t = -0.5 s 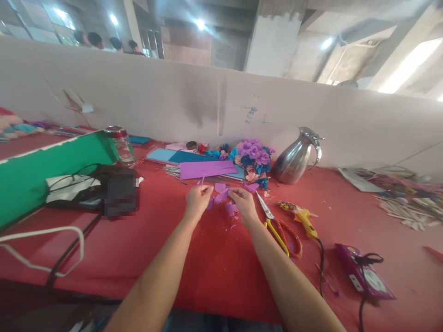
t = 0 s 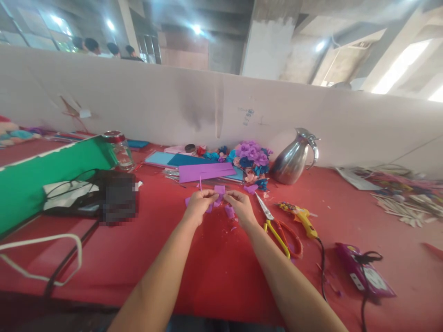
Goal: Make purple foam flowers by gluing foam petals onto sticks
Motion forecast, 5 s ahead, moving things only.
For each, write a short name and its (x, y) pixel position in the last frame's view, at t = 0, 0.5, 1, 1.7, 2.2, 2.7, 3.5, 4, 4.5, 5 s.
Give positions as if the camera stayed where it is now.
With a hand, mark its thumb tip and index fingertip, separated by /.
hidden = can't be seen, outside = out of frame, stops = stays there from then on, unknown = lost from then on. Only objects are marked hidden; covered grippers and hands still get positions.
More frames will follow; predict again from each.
yellow hot glue gun: (301, 215) (301, 215) (301, 215) (301, 215) (300, 212) (288, 217) (250, 234) (255, 234) (255, 235) (297, 211)
thin purple stick: (201, 184) (200, 184) (191, 184) (214, 187) hidden hidden hidden hidden hidden hidden
small purple foam petal: (219, 199) (219, 198) (230, 194) (229, 204) (226, 223) (225, 228) (225, 229) (224, 229) (224, 229) (225, 217)
left hand: (224, 195)/(220, 195) (223, 196)/(219, 196) (212, 190)/(209, 192) (232, 207)/(228, 203) (229, 219)/(227, 216) (226, 224)/(225, 221) (226, 227)/(225, 223) (225, 227)/(225, 224) (225, 227)/(225, 224) (226, 212)/(225, 212)
right hand: (224, 195)/(223, 197) (224, 196)/(223, 198) (227, 200)/(222, 198) (233, 209)/(231, 212) (296, 216)/(305, 220) (287, 223)/(282, 228) (245, 243)/(254, 255) (249, 243)/(255, 252) (250, 245)/(257, 254) (296, 208)/(300, 218)

